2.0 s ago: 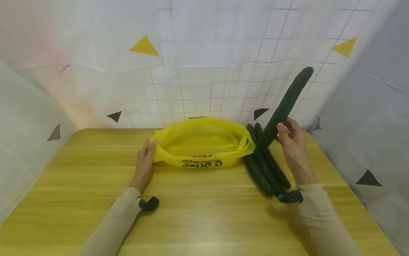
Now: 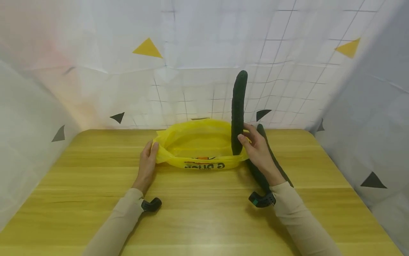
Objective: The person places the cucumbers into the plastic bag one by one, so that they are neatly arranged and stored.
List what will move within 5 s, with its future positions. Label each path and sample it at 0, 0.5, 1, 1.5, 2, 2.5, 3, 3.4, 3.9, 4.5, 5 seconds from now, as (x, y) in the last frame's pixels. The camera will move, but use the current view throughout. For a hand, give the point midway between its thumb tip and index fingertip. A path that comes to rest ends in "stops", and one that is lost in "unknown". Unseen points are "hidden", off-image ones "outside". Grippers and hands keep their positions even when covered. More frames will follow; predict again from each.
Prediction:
dark green cucumber: (238, 112) (225, 118) (214, 124) (208, 126) (208, 126) (212, 130) (202, 141) (199, 146) (198, 151) stops
right hand: (243, 129) (236, 134) (229, 136) (224, 138) (223, 138) (224, 138) (219, 146) (218, 148) (215, 151) stops

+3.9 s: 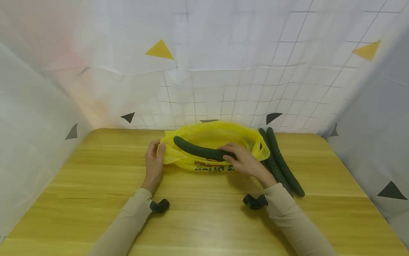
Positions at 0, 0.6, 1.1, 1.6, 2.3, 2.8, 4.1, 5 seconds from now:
dark green cucumber: (206, 153) (206, 155) (207, 156) (207, 157) (211, 162) (212, 163) (218, 164) (218, 164)
right hand: (224, 153) (224, 155) (224, 155) (223, 155) (223, 162) (224, 163) (249, 145) (272, 139)

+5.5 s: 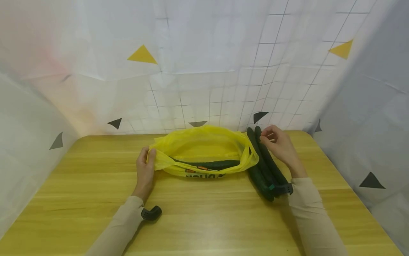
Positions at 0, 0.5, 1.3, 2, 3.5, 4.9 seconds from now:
dark green cucumber: (269, 161) (269, 161) (269, 161) (269, 161) (269, 160) (274, 150)
right hand: (265, 136) (271, 139) (273, 141) (271, 146) (270, 149) (278, 137)

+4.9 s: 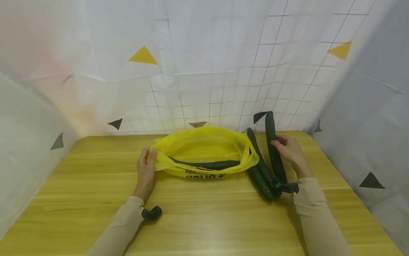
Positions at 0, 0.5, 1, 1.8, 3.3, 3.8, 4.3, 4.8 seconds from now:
dark green cucumber: (273, 150) (276, 141) (278, 133) (282, 123) (283, 114) (281, 111) (276, 110) (272, 111)
right hand: (278, 138) (284, 130) (287, 125) (290, 119) (290, 114) (286, 114) (281, 114) (276, 116)

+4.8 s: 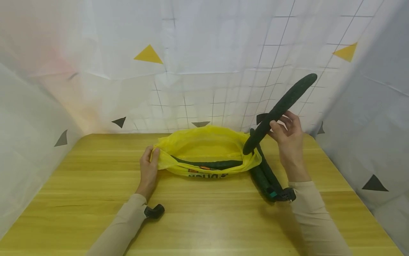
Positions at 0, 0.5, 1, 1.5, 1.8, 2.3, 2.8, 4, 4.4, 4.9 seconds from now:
dark green cucumber: (277, 112) (262, 116) (254, 119) (249, 122) (242, 125) (229, 131) (221, 137) (211, 148) (208, 150) (205, 153)
right hand: (281, 117) (266, 122) (257, 126) (253, 128) (248, 131) (236, 135) (228, 140) (217, 148) (214, 150) (211, 152)

